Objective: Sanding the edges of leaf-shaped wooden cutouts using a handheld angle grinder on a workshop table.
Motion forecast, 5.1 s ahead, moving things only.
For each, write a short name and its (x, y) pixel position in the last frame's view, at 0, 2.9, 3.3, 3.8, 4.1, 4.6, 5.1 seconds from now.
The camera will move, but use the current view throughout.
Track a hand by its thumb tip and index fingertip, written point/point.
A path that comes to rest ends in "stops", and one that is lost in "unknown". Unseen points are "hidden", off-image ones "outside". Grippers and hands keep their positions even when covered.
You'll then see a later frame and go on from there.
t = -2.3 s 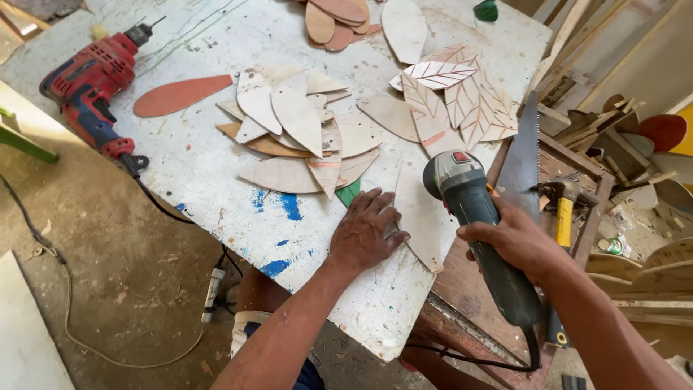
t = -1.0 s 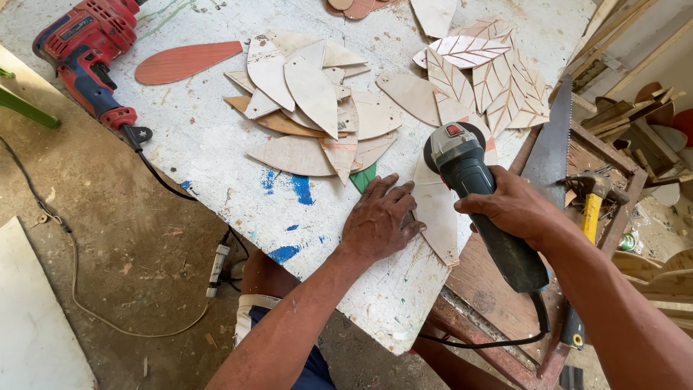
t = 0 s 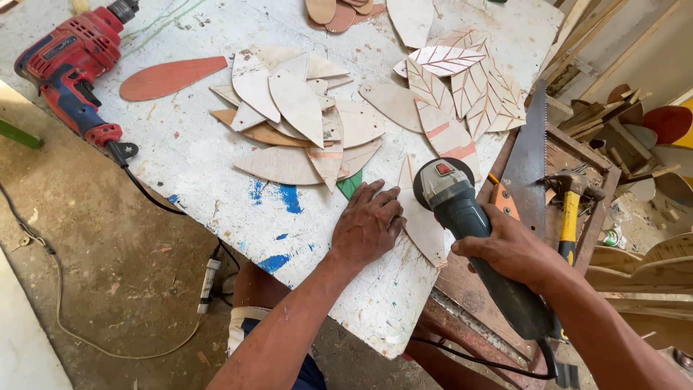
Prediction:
gray and teal angle grinder: (476, 236) outside (451, 377) (447, 360) (443, 356) (446, 354) (474, 346)
pale wooden leaf cutout with carved veins and yellow spot: (420, 214) (401, 249) (406, 247) (411, 240) (412, 237) (415, 237) (414, 243)
left hand: (401, 219)/(399, 213) (395, 257)/(397, 238) (396, 249)/(389, 244) (401, 239)/(387, 246) (402, 239)/(389, 244) (405, 241)/(389, 243) (404, 247)/(395, 244)
right hand: (452, 248)/(469, 213) outside outside/(443, 366) outside/(451, 347) outside/(452, 347) outside/(446, 348) (447, 374)/(463, 348)

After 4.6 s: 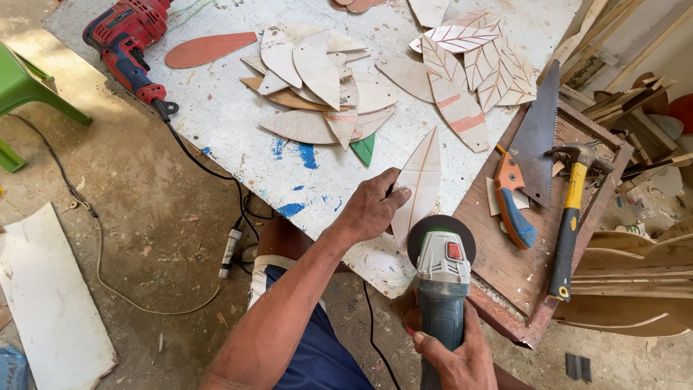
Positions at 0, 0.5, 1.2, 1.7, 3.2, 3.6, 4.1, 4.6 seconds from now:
gray and teal angle grinder: (442, 295) (467, 285) (448, 288) (449, 287) (458, 275) (455, 275) (461, 273) (486, 267)
pale wooden leaf cutout with carved veins and yellow spot: (418, 187) (416, 192) (419, 192) (423, 194) (425, 196) (423, 198) (426, 199) (423, 205)
left hand: (408, 191)/(393, 194) (406, 194)/(399, 195) (405, 199)/(402, 194) (408, 199)/(407, 193) (409, 205)/(415, 176) (409, 205)/(417, 179) (413, 206)/(420, 179) (405, 212)/(407, 180)
right hand: (419, 332)/(443, 293) (440, 306)/(458, 290) (424, 328)/(458, 285) (425, 325)/(449, 287) (433, 315)/(453, 282) (428, 313)/(446, 276) (433, 302)/(454, 275) (454, 293)/(477, 270)

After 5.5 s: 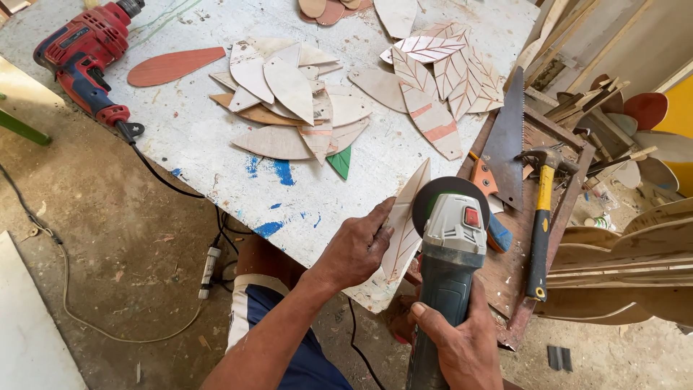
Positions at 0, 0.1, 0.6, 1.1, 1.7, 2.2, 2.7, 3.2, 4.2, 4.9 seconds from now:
gray and teal angle grinder: (446, 273) (448, 270) (478, 277) (444, 260) (427, 252) (426, 248) (436, 244) (429, 259) (430, 254) (448, 242)
pale wooden leaf cutout with carved veins and yellow spot: (404, 220) (405, 222) (374, 240) (375, 231) (374, 237) (380, 241) (385, 235) (387, 243) (386, 243) (393, 230)
left hand: (392, 230)/(394, 195) (393, 231)/(397, 197) (367, 219)/(374, 206) (378, 271)/(356, 228) (382, 267)/(360, 228) (380, 267)/(362, 228) (388, 262)/(366, 226) (389, 268)/(367, 240) (386, 262)/(367, 239) (379, 252)/(381, 246)
right hand: (419, 301)/(448, 270) (418, 296)/(442, 269) (447, 315)/(471, 285) (425, 287)/(439, 253) (412, 273)/(423, 244) (411, 268)/(424, 233) (415, 266)/(448, 229) (413, 284)/(430, 250) (416, 278)/(432, 233) (433, 274)/(444, 257)

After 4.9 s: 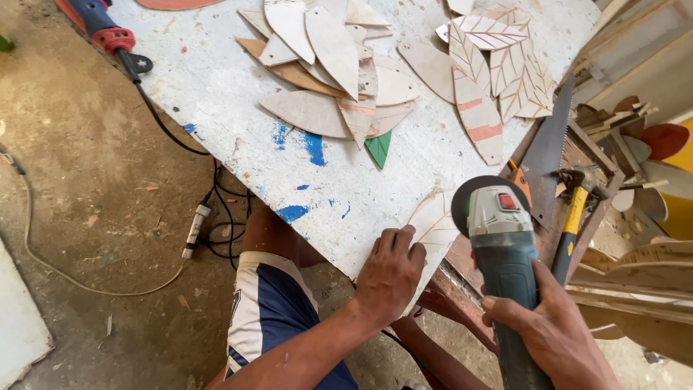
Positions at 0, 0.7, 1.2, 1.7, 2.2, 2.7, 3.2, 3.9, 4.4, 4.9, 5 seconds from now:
gray and teal angle grinder: (506, 265) (482, 280) (482, 269) (505, 257) (483, 281) (477, 273) (472, 248) (511, 353) (520, 347) (484, 334) (479, 332)
pale wooden leaf cutout with carved veins and yellow spot: (432, 234) (429, 237) (427, 244) (431, 241) (431, 228) (428, 229) (427, 240) (475, 191) (464, 252) (451, 251) (451, 243)
left hand: (412, 254)/(415, 248) (416, 254)/(409, 249) (408, 257)/(407, 257) (407, 261)/(407, 249) (408, 246)/(410, 251) (408, 248)/(410, 252) (413, 254)/(410, 252) (475, 209)/(473, 165) (464, 243)/(477, 234) (449, 247)/(451, 239) (447, 241)/(446, 228)
right hand: (486, 298)/(494, 278) (465, 306)/(482, 257) (464, 289)/(481, 263) (485, 285)/(496, 249) (466, 311)/(483, 271) (461, 301)/(478, 256) (451, 271)/(480, 231) (480, 382)/(463, 355) outside/(461, 352) outside/(454, 330) outside/(446, 330)

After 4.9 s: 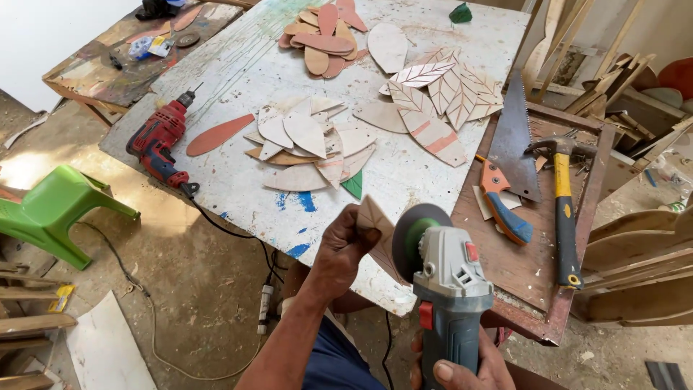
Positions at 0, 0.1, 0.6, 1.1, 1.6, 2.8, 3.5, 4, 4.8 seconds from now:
gray and teal angle grinder: (448, 301) (450, 304) (472, 315) (459, 304) (450, 313) (501, 320) (467, 292) (491, 304) (517, 330)
pale wooden leaf cutout with carved veins and yellow spot: (380, 236) (375, 230) (354, 211) (395, 213) (379, 211) (403, 224) (403, 224) (402, 227) (420, 218)
left hand: (379, 234)/(375, 227) (371, 229)/(365, 220) (333, 207)/(323, 184) (394, 237)/(393, 213) (377, 217)/(377, 197) (402, 209)/(394, 208) (410, 237)/(420, 232) (390, 231)/(393, 218) (400, 217)/(413, 222)
right hand: (442, 356)/(434, 309) (443, 358)/(433, 314) (467, 357)/(459, 337) (464, 352)/(433, 312) (448, 354)/(440, 305) (481, 374)/(475, 336) (455, 346)/(448, 297) (484, 355)/(475, 316) (507, 371)/(497, 339)

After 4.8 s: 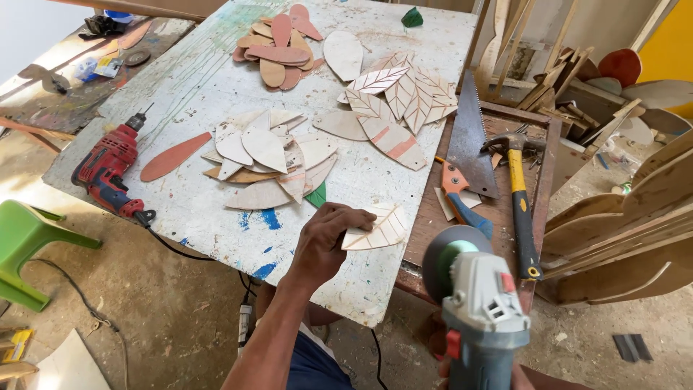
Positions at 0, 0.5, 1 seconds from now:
gray and teal angle grinder: (482, 325) (424, 326) (465, 324)
pale wooden leaf cutout with carved veins and yellow spot: (376, 226) (399, 221) (369, 260)
left hand: (356, 227)/(368, 231) (379, 233)/(387, 233) (362, 264)/(363, 259)
right hand: (475, 368)/(466, 336) (452, 335)/(415, 329) outside/(449, 338)

